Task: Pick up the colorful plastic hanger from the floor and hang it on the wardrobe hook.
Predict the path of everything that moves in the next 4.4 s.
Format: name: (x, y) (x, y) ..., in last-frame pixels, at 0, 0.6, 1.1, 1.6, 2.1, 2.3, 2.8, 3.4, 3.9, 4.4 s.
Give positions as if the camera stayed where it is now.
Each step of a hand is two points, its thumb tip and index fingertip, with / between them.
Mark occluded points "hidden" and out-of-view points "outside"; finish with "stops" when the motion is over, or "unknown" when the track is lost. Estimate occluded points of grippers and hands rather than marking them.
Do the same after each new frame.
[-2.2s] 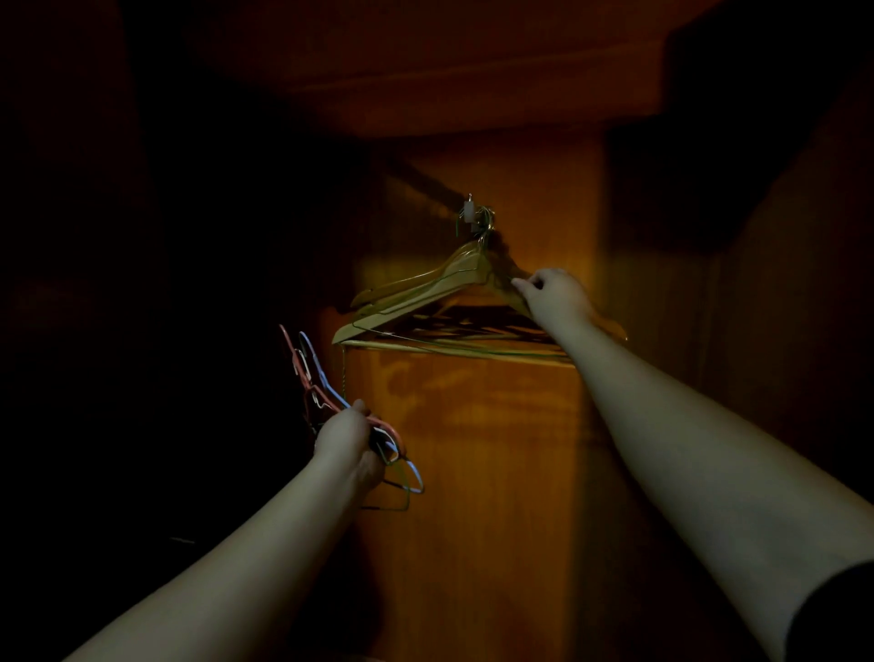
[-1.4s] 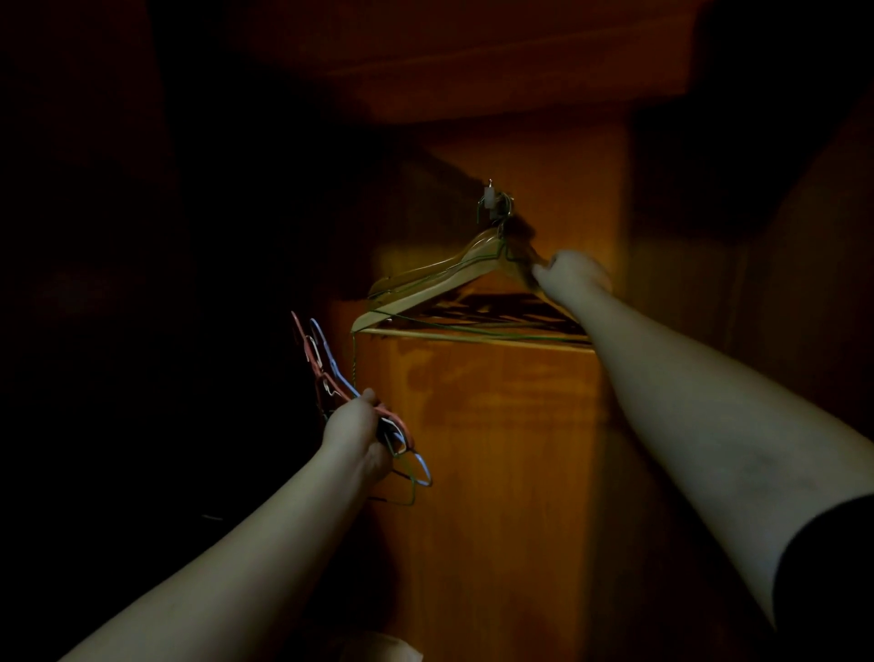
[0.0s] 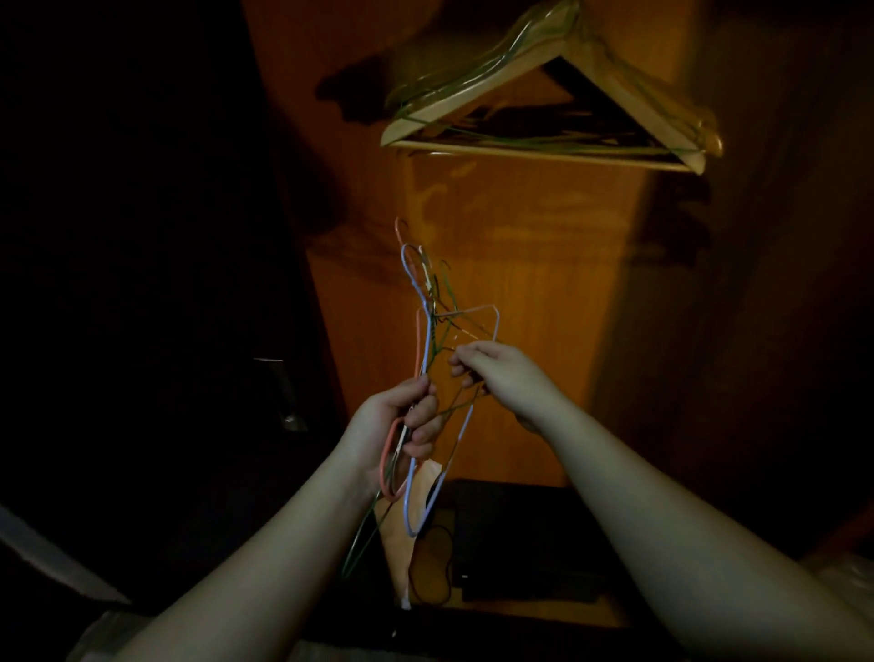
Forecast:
green wire hanger: (417, 444) (420, 446) (453, 421) (486, 421) (534, 418) (541, 417) (567, 445) (619, 466) (651, 385) (653, 229)
light blue wire hanger: (440, 396) (430, 410) (444, 426) (467, 430) (489, 433) (493, 439) (496, 448) (467, 436) (481, 397) (464, 333)
green wire hanger: hidden hidden hidden hidden (505, 395) (513, 399) (522, 415) (483, 416) (489, 382) hidden
white wire hanger: (423, 382) (426, 396) (433, 404) (455, 412) (475, 414) (479, 420) (486, 427) (457, 424) (469, 388) (453, 318)
pink wire hanger: (411, 379) (420, 389) (426, 397) (447, 400) (465, 408) (469, 415) (475, 424) (449, 417) (462, 380) (446, 309)
left hand: (431, 380)/(437, 390) (445, 406)/(447, 413) (444, 404)/(456, 415) (469, 426)/(472, 429) (464, 445)/(470, 454) (469, 457)/(477, 470) (468, 464)/(477, 473) (452, 446)/(457, 455) (471, 390)/(480, 400) (463, 306)/(470, 310)
right hand: (458, 345)/(447, 361) (436, 361)/(442, 377) (480, 365)/(474, 367) (521, 381)/(518, 378) (567, 391)/(561, 377) (568, 393)/(568, 373) (595, 411)/(587, 392) (636, 412)/(625, 417) (664, 320)/(657, 342) (653, 161)/(639, 182)

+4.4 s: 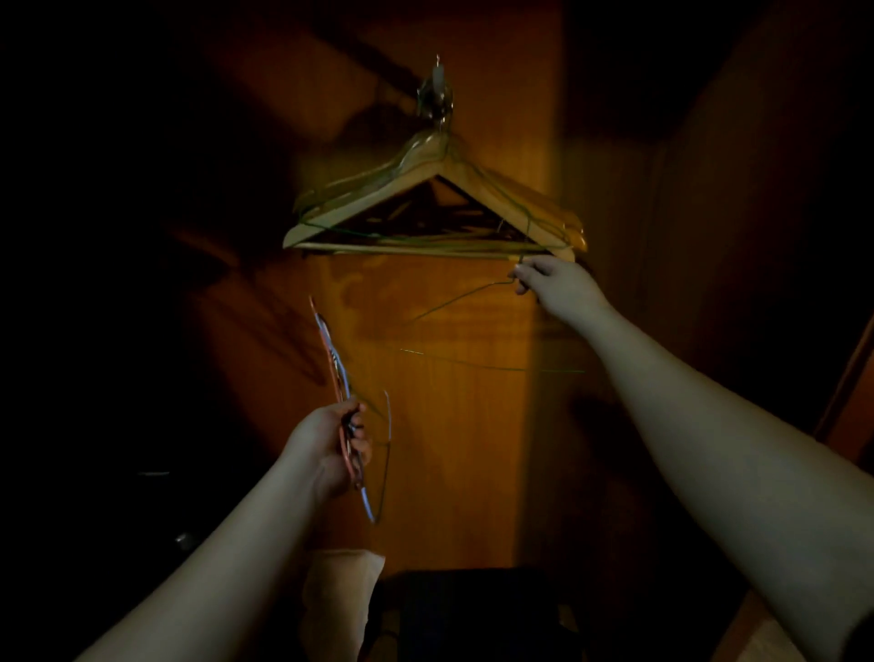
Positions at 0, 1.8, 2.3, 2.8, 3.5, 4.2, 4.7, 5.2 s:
green wire hanger: (522, 325) (439, 213) (437, 213) (444, 213) stops
light blue wire hanger: (362, 430) hidden hidden (327, 403) (327, 514) (333, 569) (369, 550) (496, 491)
green wire hanger: hidden hidden hidden hidden (338, 506) (333, 554) (324, 553) (317, 528)
white wire hanger: (350, 416) hidden hidden (319, 390) (316, 507) (327, 554) (318, 553) (313, 528)
pink wire hanger: (343, 407) hidden hidden (314, 381) (308, 500) (320, 550) (312, 553) (312, 533)
right hand: (520, 264)/(513, 281) (445, 133)/(463, 138) (437, 134)/(459, 146) (438, 140)/(456, 157) (335, 466)/(333, 487) (344, 484)/(350, 499) (383, 486)/(385, 500) (494, 445)/(490, 447)

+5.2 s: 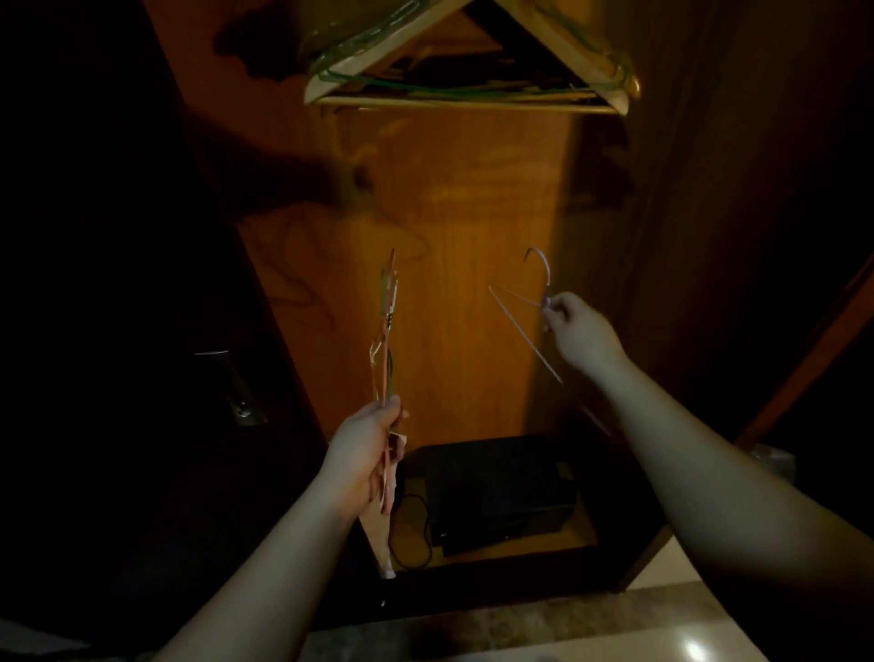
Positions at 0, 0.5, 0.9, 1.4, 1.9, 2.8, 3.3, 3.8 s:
light blue wire hanger: (549, 348) (570, 287) (564, 216) (537, 111) (514, 34) (488, 51) stops
green wire hanger: (388, 389) (401, 340) (399, 298) (419, 302) (432, 260) (443, 260) (431, 270) (429, 293)
white wire hanger: (384, 389) (387, 340) (377, 290) (369, 257) (379, 194) (387, 191) (376, 203) (368, 227)
pink wire hanger: (384, 393) (384, 347) (375, 302) (369, 257) (376, 191) (383, 188) (372, 199) (365, 228)
left hand: (396, 398)/(409, 409) (399, 358)/(418, 365) (387, 318)/(404, 328) (399, 249)/(401, 263) (408, 184)/(421, 193) (415, 177)/(427, 188) (403, 190)/(415, 200) (392, 226)/(403, 233)
right hand: (547, 306)/(541, 310) (581, 217)/(578, 236) (575, 130)/(573, 155) outside/(553, 24) outside outside outside outside

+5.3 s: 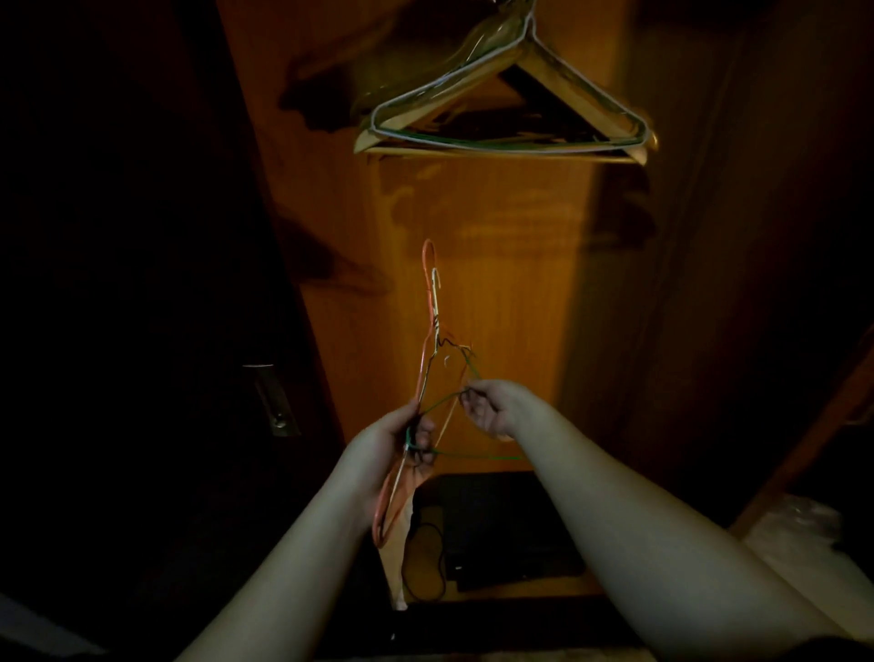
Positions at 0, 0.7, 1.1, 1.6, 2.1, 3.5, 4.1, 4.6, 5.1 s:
green wire hanger: (478, 420) (534, 435) (565, 374) (553, 273) (562, 184) (522, 110) stops
white wire hanger: (426, 403) (405, 392) (416, 358) (426, 300) (424, 227) (435, 208) (427, 216) (427, 255) (451, 332)
pink wire hanger: (417, 407) (405, 399) (417, 358) (429, 295) (428, 219) (435, 202) (429, 212) (427, 255) (441, 339)
left hand: (422, 405)/(435, 426) (415, 409)/(428, 417) (428, 366)/(442, 372) (436, 291)/(463, 298) (437, 218)/(468, 231) (443, 198)/(473, 210) (435, 208)/(464, 220) (434, 251)/(457, 262) (450, 332)/(467, 355)
right hand: (466, 385)/(462, 391) (509, 395)/(507, 402) (567, 333)/(566, 344) (561, 233)/(566, 239) (580, 117)/(577, 127) (539, 45)/(544, 54) (531, 44)/(551, 50) (534, 69)/(549, 61) (445, 297)/(437, 313)

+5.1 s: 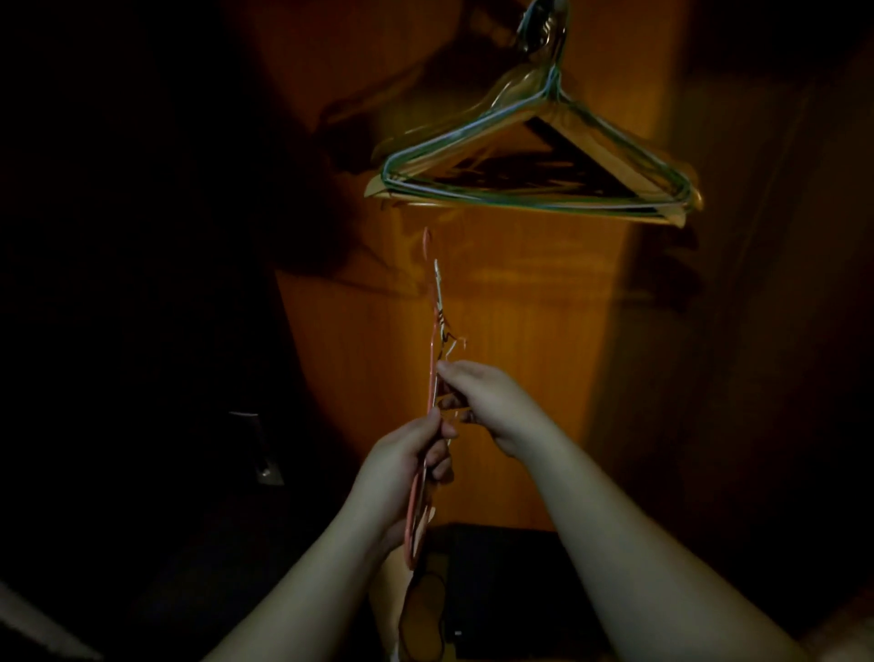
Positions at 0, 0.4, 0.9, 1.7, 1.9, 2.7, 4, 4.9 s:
white wire hanger: (440, 403) (456, 428) (495, 415) (555, 348) (567, 298) (576, 146) (536, 160) (540, 157)
pink wire hanger: (429, 410) (448, 435) (427, 438) (419, 383) (415, 344) (427, 242) (437, 255) (454, 325)
left hand: (440, 401)/(455, 432) (458, 447)/(471, 451) (438, 439)/(455, 449) (426, 383)/(444, 389) (423, 337)/(443, 342) (441, 209)/(462, 218) (451, 218)/(468, 227) (479, 311)/(495, 316)
right hand: (436, 363)/(427, 380) (456, 391)/(448, 409) (516, 380)/(507, 382) (565, 302)/(568, 311) (577, 247)/(579, 261) (609, 41)/(595, 79) (551, 71)/(570, 89) (443, 227)/(445, 254)

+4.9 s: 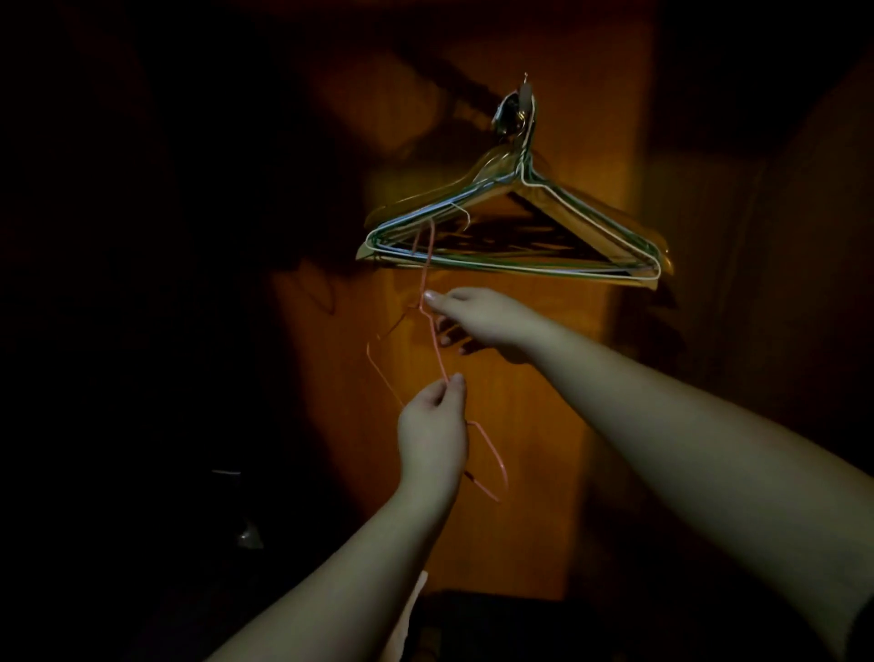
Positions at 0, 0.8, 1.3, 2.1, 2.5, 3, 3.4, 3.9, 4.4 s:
pink wire hanger: (434, 385) (507, 337) (545, 233) (512, 241) (514, 243) (512, 240) (515, 245) stops
left hand: (458, 371)/(473, 376) (455, 315)/(445, 306) (463, 207)/(465, 202) (433, 225)/(435, 221) (440, 227)/(430, 229) (449, 222)/(419, 195) (448, 221)/(433, 200) (447, 214)/(437, 209) (443, 213)/(422, 193)
right hand: (424, 291)/(428, 315) (519, 259)/(511, 282) (580, 131)/(564, 165) (526, 156)/(523, 178) (522, 165)/(533, 188) (520, 167)/(541, 170) (542, 216)/(563, 180) (550, 212)/(570, 173) (554, 220)/(582, 173)

